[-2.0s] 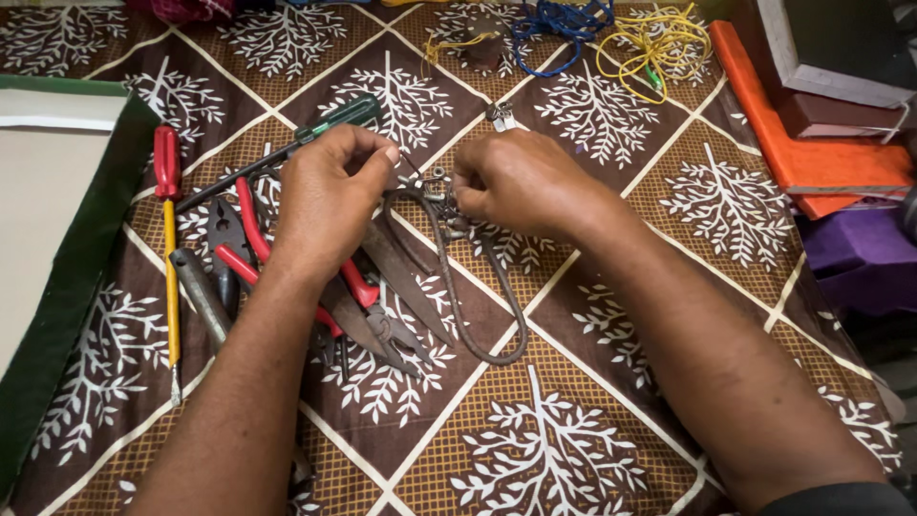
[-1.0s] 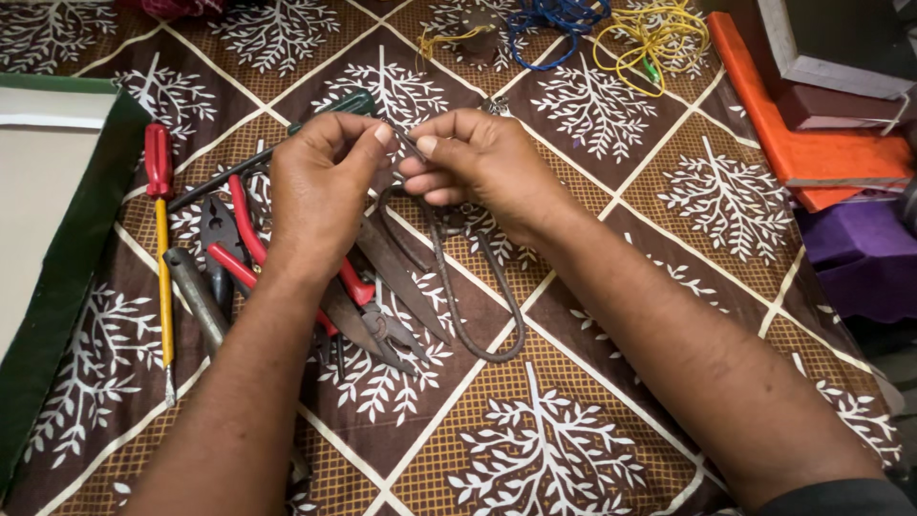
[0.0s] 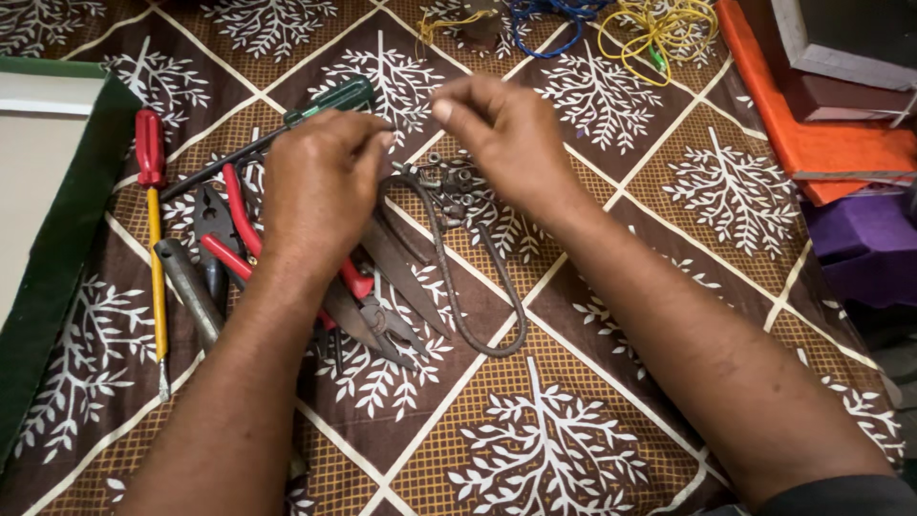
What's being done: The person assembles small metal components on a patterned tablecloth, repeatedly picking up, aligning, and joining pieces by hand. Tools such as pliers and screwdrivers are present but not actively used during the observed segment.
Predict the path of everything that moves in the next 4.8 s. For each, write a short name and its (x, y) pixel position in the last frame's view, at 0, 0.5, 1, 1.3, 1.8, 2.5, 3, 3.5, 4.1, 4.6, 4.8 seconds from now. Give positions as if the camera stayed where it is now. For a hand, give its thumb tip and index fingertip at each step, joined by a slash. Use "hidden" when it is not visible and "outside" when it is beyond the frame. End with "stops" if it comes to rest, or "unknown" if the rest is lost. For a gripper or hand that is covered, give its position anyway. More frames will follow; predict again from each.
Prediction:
thin dark nail: (400, 128) (376, 109) (372, 104) (359, 97) (390, 116) (399, 131) (402, 132) (403, 134) (400, 134) (397, 108) (396, 110)
left hand: (387, 137)/(385, 129) (366, 124)/(357, 115) (364, 119)/(353, 114) (351, 114)/(341, 107) (382, 129)/(374, 123) (393, 144)/(383, 134) (394, 145)/(384, 135) (393, 147)/(383, 138) (391, 145)/(383, 139) (392, 123)/(403, 129) (396, 123)/(405, 130)
right hand: (434, 111)/(431, 106) (416, 192)/(416, 175) (411, 195)/(430, 182) (403, 216)/(422, 210) (435, 165)/(431, 155) (452, 176)/(450, 166) (440, 209)/(453, 193) (454, 204)/(462, 193) (464, 186)/(461, 186) (426, 137)/(428, 141) (417, 138)/(419, 138)

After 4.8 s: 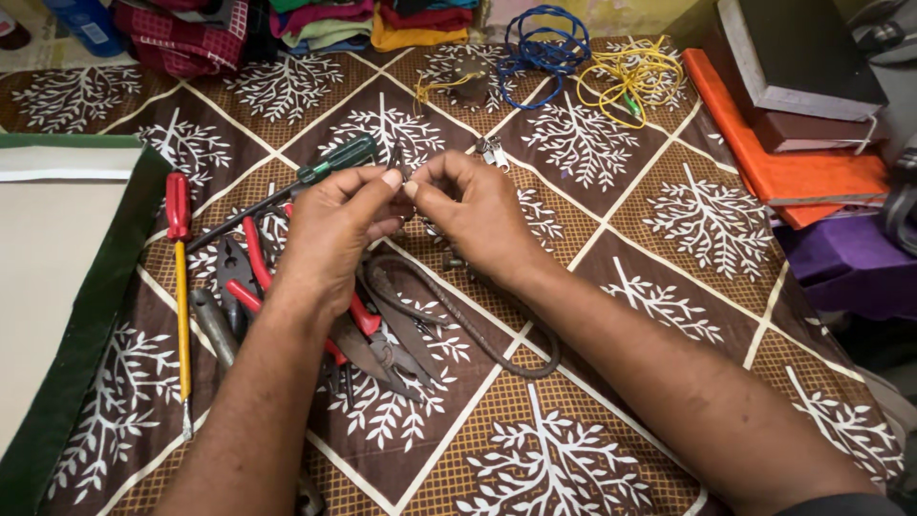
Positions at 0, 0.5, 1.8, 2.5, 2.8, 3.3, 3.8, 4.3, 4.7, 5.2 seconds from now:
thin dark nail: (394, 163) (398, 167) (412, 191) (418, 164) (427, 153) (409, 194) stops
small metal pin: (404, 188) (404, 188) (413, 201) (416, 178) (416, 167) (408, 207) (411, 225) (417, 205) stops
left hand: (394, 175)/(402, 180) (394, 177)/(405, 179) (401, 193)/(410, 194) (391, 181)/(404, 170) (396, 185)/(404, 164) (391, 190)/(403, 182) (407, 214)/(404, 176) (424, 218)/(418, 181) (410, 211)/(415, 201) (406, 210)/(405, 198)
right hand: (413, 186)/(416, 186) (411, 189)/(411, 184) (423, 189)/(414, 175) (438, 162)/(429, 152) (452, 147)/(444, 137) (420, 194)/(407, 182) (422, 204)/(408, 191) (425, 193)/(413, 185) (420, 195)/(410, 188) (422, 209)/(404, 190)

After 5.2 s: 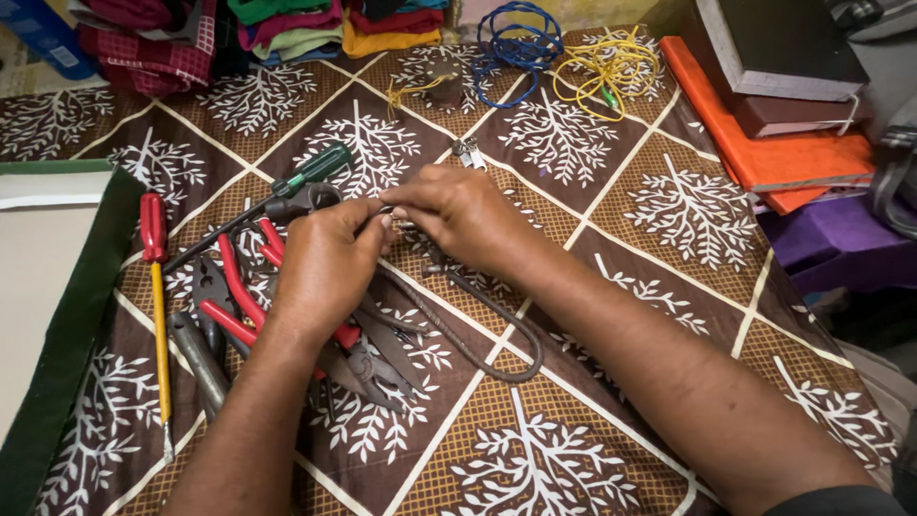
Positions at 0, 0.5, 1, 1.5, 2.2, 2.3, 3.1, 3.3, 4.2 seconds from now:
thin dark nail: (387, 209) (379, 201) (390, 204) (402, 225) (395, 221) (397, 214) (506, 136) (511, 138) (523, 156)
small metal pin: (391, 214) (390, 205) (399, 207) hidden hidden hidden (514, 140) (517, 142) hidden
left hand: (385, 220)/(384, 207) (383, 214)/(381, 198) (387, 221)/(379, 200) (391, 245)/(391, 228) (388, 233)/(383, 219) (388, 228)/(386, 213) (505, 189)/(498, 152) (518, 202)/(508, 157) (520, 193)/(512, 155)
right hand: (401, 218)/(382, 200) (402, 208)/(401, 198) (410, 213)/(412, 209) (416, 245)/(419, 235) (409, 228)/(409, 217) (409, 220)/(409, 210) (522, 151)/(523, 139) (525, 149)/(526, 139) (534, 167)/(522, 151)

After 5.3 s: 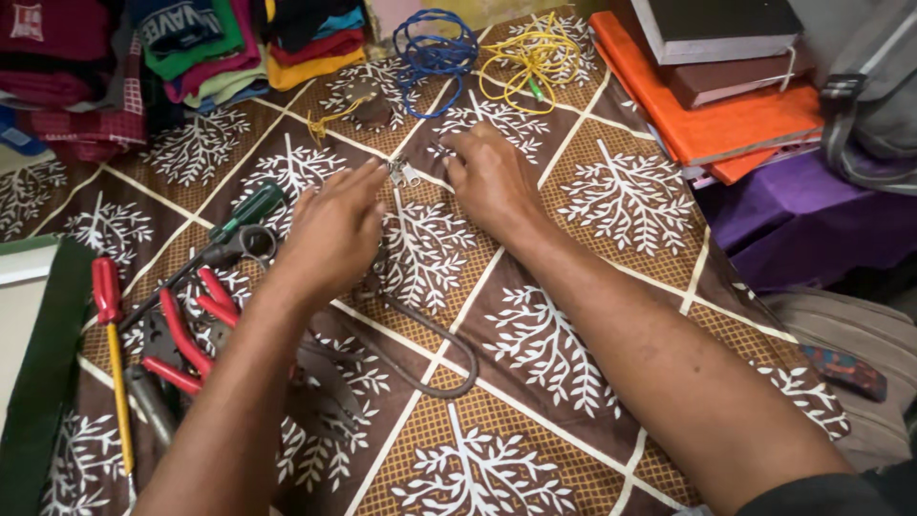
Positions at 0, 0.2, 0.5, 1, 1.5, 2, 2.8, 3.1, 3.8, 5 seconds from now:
short thin nail: hidden hidden hidden (327, 283) (325, 283) (323, 266) (357, 216) (409, 166) (450, 169) hidden
left hand: (378, 206)/(380, 167) (335, 243)/(342, 217) (316, 281)/(316, 270) (312, 290)/(316, 286) (314, 292)/(309, 289) (315, 271)/(310, 264) (337, 250)/(334, 196) (381, 214)/(374, 149) (437, 206)/(434, 158) (434, 211)/(431, 166)
right hand: (447, 161)/(444, 144) (398, 189)/(394, 178) (340, 280)/(340, 268) (340, 291)/(339, 276) (337, 288)/(344, 278) (336, 274)/(336, 259) (369, 222)/(372, 216) (421, 175)/(420, 166) (456, 163)/(460, 158) (450, 165)/(453, 159)

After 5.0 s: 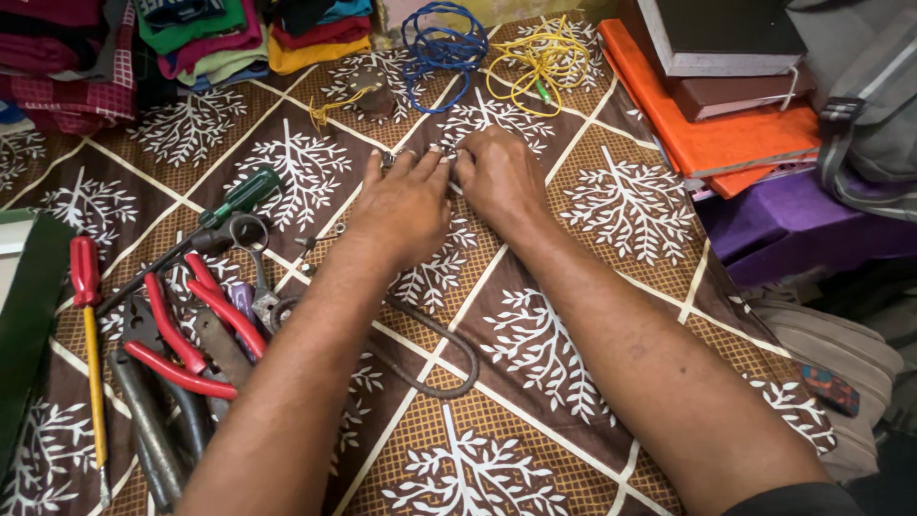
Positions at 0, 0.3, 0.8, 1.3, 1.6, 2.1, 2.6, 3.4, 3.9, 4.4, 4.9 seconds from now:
small metal screw: hidden hidden hidden hidden hidden (324, 239) (343, 240) (347, 229) (347, 231) (373, 209) (471, 133)
left hand: (444, 201)/(443, 154) (401, 200)/(400, 162) (332, 268)/(335, 240) (323, 270)/(329, 264) (321, 262)/(319, 257) (309, 243)/(309, 232) (336, 240)/(344, 222) (339, 238)/(343, 219) (340, 234)/(338, 219) (361, 209)/(361, 188) (452, 195)/(455, 156)
right hand: (463, 154)/(466, 149) (447, 160)/(445, 150) (375, 259)/(374, 249) (379, 261)/(361, 251) (387, 244)/(366, 233) (369, 261)/(354, 255) (352, 242)/(352, 236) (355, 229)/(345, 206) (357, 232)/(355, 220) (390, 212)/(394, 199) (475, 135)/(481, 132)

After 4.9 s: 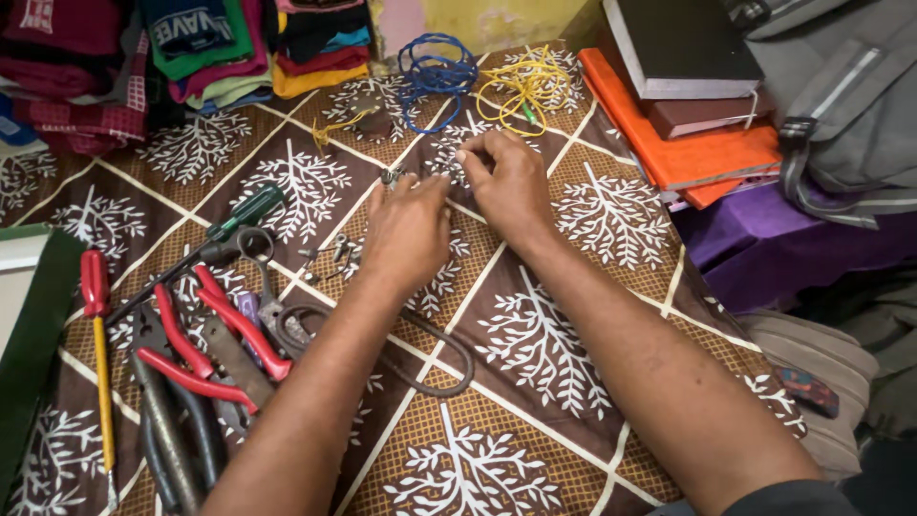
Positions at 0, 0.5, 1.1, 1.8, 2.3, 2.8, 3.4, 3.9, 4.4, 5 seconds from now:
left hand: (443, 211)/(446, 175) (465, 204)/(458, 169) (475, 208)/(466, 170) (475, 206)/(470, 164) (474, 212)/(468, 166) (406, 212)/(402, 184) (298, 256)/(307, 252) (295, 256)/(298, 253) (287, 250)/(287, 250) (288, 239)/(281, 240)
right hand: (463, 155)/(469, 152) (477, 157)/(482, 155) (479, 158)/(486, 158) (477, 163)/(484, 166) (475, 160)/(481, 160) (442, 169)/(439, 159) (335, 251)/(325, 237) (326, 271)/(324, 247) (343, 255)/(341, 244) (327, 276)/(334, 262)

